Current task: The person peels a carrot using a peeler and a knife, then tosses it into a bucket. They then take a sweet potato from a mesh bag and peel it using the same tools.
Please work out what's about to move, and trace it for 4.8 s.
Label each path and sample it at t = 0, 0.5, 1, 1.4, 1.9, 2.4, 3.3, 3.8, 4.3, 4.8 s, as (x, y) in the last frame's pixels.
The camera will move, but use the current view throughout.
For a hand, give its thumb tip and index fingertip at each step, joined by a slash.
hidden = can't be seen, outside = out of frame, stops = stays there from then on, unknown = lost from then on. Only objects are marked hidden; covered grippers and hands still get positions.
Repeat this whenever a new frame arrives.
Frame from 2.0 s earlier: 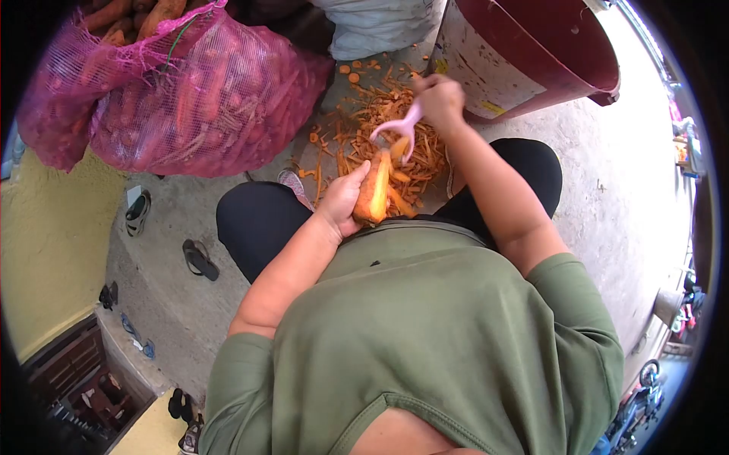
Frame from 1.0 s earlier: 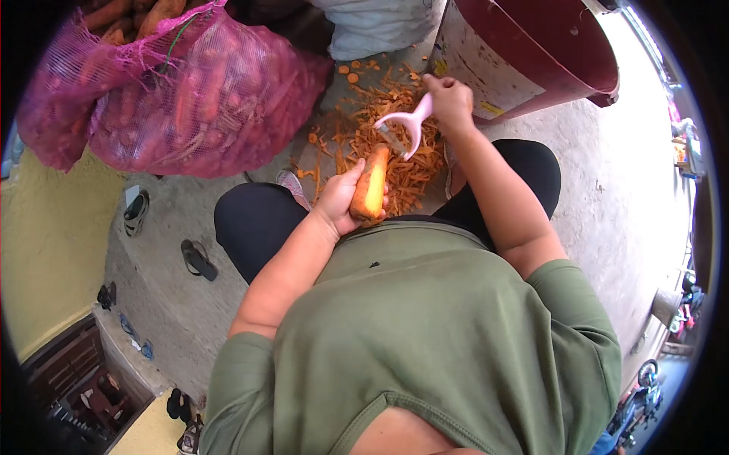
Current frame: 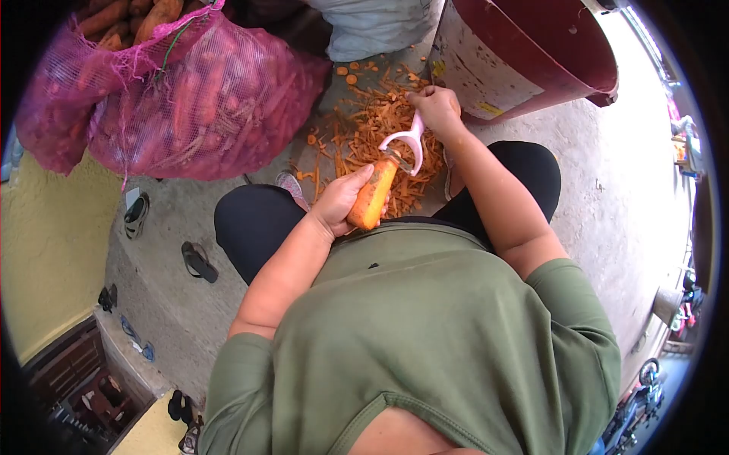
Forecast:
pink Y-shaped peeler: (410, 139) (404, 129) (412, 123) (409, 120) (405, 131) (398, 147) (409, 135) (417, 121) (403, 140) (402, 141)
left hand: (366, 163)/(386, 179) (361, 166)/(383, 178) (364, 162)/(383, 172) (363, 164)/(384, 174) (362, 164)/(380, 173) (360, 162)/(381, 172) (383, 195)/(375, 169) (382, 183)/(381, 169) (390, 193)/(384, 168) (388, 203)/(389, 190)
right hand: (409, 96)/(419, 106) (417, 85)/(423, 94) (425, 84)/(430, 92) (420, 82)/(427, 88) (413, 86)/(418, 96) (396, 97)/(406, 104) (413, 82)/(420, 96) (425, 79)/(432, 90) (402, 86)/(411, 100) (398, 86)/(405, 100)

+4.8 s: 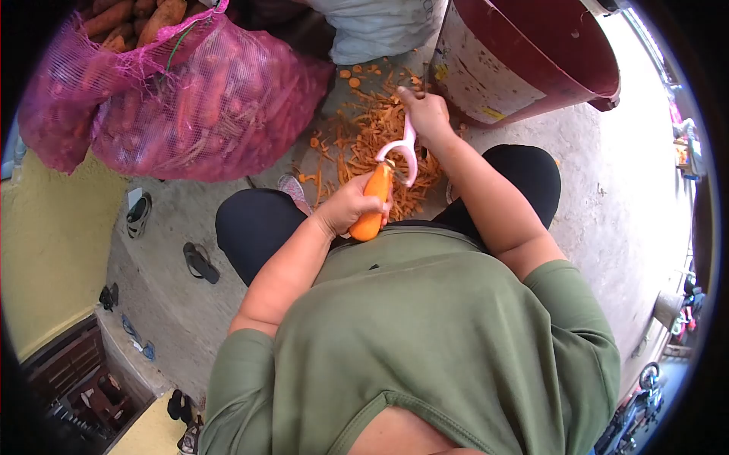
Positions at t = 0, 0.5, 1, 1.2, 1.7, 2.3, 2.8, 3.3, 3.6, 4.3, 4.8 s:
orange carrot: (374, 200) (371, 194) (346, 159) (346, 158) (363, 151) (355, 164) (355, 168) (365, 173) (360, 160) (385, 167) (361, 163)
pink Y-shaped peeler: (404, 146) (420, 145) (430, 202) (432, 201) (418, 197) (437, 205) (434, 205) (443, 188) (440, 202) (437, 207) (445, 206)
small kitchen knife: hidden hidden (366, 146) (369, 148) (362, 130) (377, 155) (369, 155) (404, 133) (384, 154) (378, 157) (373, 160)
left hand: (390, 208)/(390, 195) (388, 190)/(386, 178) (358, 168)/(344, 155) (357, 167)/(343, 155) (351, 144)/(350, 137) (369, 177)/(362, 163) (373, 175)/(370, 174) (381, 179)/(377, 175) (378, 173)/(374, 161) (396, 183)/(383, 160) (378, 180)/(367, 164)
right hand: (400, 91)/(408, 104) (417, 87)/(424, 102) (371, 177)/(394, 169) (375, 177)/(393, 169) (367, 177)/(360, 164) (380, 179)/(395, 169) (392, 170)/(400, 164) (417, 154)/(421, 152) (389, 176)/(396, 167) (394, 171)/(399, 161) (393, 177)/(400, 169)

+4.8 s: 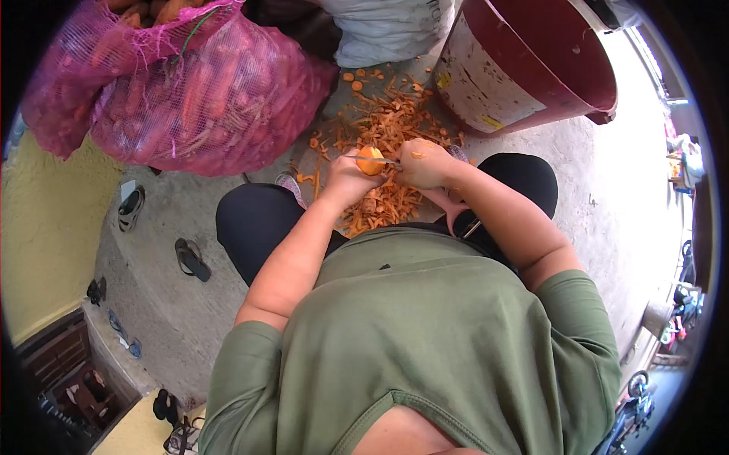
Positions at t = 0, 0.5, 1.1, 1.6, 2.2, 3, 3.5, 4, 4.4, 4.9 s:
orange carrot: (369, 163) (388, 169) (394, 177) (371, 164) (366, 170) (392, 132) hidden hidden hidden hidden
thick tapered orange root vegetable: (179, 9) (179, 9) (179, 9) (179, 9) (179, 9) (179, 9) (179, 9) outside (293, 76) (372, 163)
pink Y-shaped peeler: (450, 208) (438, 203) (442, 195) (442, 202) (444, 198) (436, 197) (441, 190) (419, 201) (425, 156) (398, 162)
small kitchen knife: (382, 160) hidden hidden (376, 153) (384, 141) (402, 123) (413, 112) (387, 135) (439, 101) (426, 89)
left hand: (384, 180)/(374, 164) (397, 181)/(386, 161) (406, 194)/(404, 174) (389, 185)/(386, 166) (381, 172)/(380, 165) (415, 128)/(406, 126) (358, 56)/(354, 50) outside (275, 73)/(277, 59) (361, 149)/(387, 159)
right hand: (400, 177)/(407, 170) (403, 167)/(408, 162) (411, 162)/(414, 157) (400, 168)/(402, 163) (402, 162)/(408, 155) (413, 164)/(415, 162) (409, 147)/(421, 149) (392, 159)/(405, 156) (414, 107)/(414, 119) (398, 104)/(404, 122)

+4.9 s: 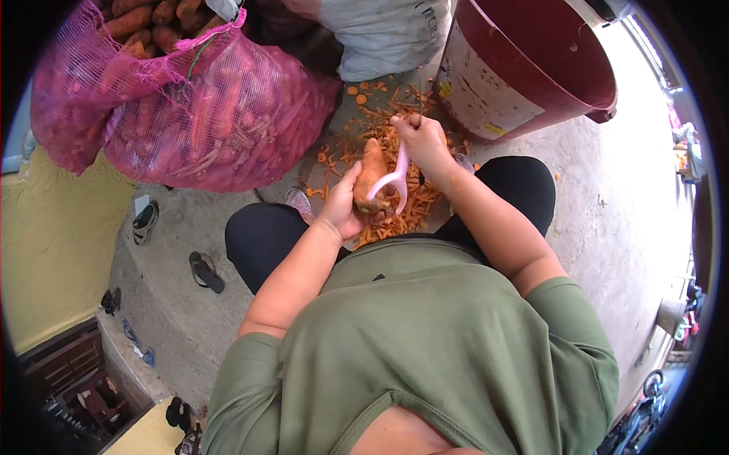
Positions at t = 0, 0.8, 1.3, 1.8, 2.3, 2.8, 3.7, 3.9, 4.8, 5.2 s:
thick tapered orange root vegetable: (371, 179) (380, 200) (380, 203) (383, 208) (384, 203) (375, 200) (375, 200) (382, 209) stops
pink Y-shaped peeler: (396, 176) (394, 174) (393, 172) (402, 153) (421, 130) (406, 153) (400, 178) (409, 144) (404, 155) (394, 180)
left hand: (359, 166)/(385, 174) (366, 174)/(390, 184) (364, 177)/(390, 187) (371, 184)/(393, 191) (372, 182)/(393, 193) (365, 176)/(386, 181) (365, 174)/(388, 179) (370, 182)/(392, 192) (372, 182)/(394, 188) (366, 175)/(387, 180)
right hand: (393, 120)/(401, 136) (390, 117)/(399, 125) (391, 116)/(399, 125) (408, 103)/(415, 111) (434, 87)/(438, 97) (411, 98)/(417, 110) (394, 122)/(402, 128) (418, 100)/(424, 109) (404, 107)/(413, 116) (386, 125)/(395, 133)

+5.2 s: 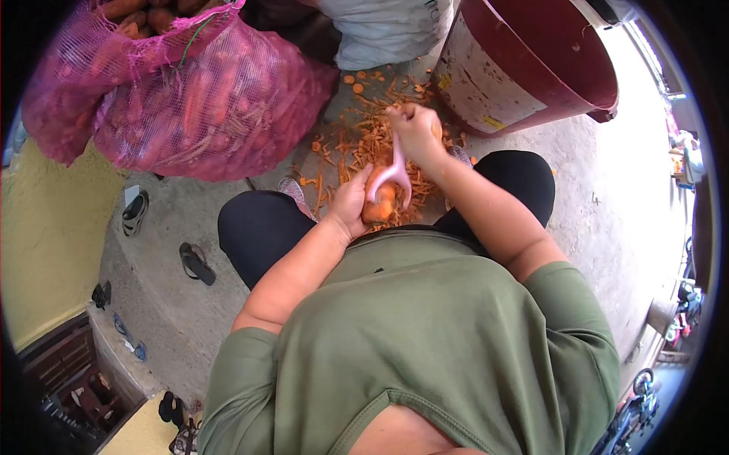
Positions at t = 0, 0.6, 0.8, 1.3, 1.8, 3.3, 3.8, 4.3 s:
pink Y-shaped peeler: (395, 169) (410, 134) (391, 179) (401, 148) (398, 150) (401, 171) (391, 184) (409, 146)
right hand: (389, 113)/(397, 122) (418, 82)/(423, 96) (383, 118)/(395, 128) (406, 100)/(412, 108) (401, 101)/(409, 113) (396, 112)/(403, 124) (382, 121)/(391, 132) (415, 98)/(421, 108)

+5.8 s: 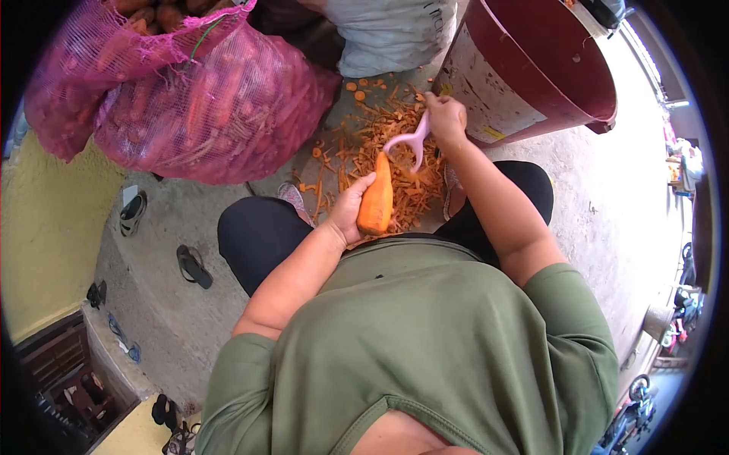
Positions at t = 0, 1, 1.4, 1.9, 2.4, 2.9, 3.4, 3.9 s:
thick tapered orange root vegetable: (377, 197) (372, 192) (371, 194) (379, 196) (379, 197) (381, 196) (383, 198) (362, 176)
pink Y-shaped peeler: (415, 139) (394, 194) (393, 186) (403, 162) (406, 152) (400, 171) (416, 139) (436, 189)
left hand: (369, 174)/(390, 186) (363, 168)/(385, 174) (363, 174)/(383, 180) (371, 173)/(388, 180) (372, 176)/(386, 178) (372, 173)/(389, 178) (373, 179)/(386, 180) (377, 191)/(364, 170)
right hand: (425, 93)/(428, 105) (387, 133)/(393, 143) (388, 125)/(397, 137) (405, 113)/(411, 122) (415, 102)/(415, 116) (398, 118)/(407, 127) (430, 95)/(436, 104) (396, 155)/(403, 154)

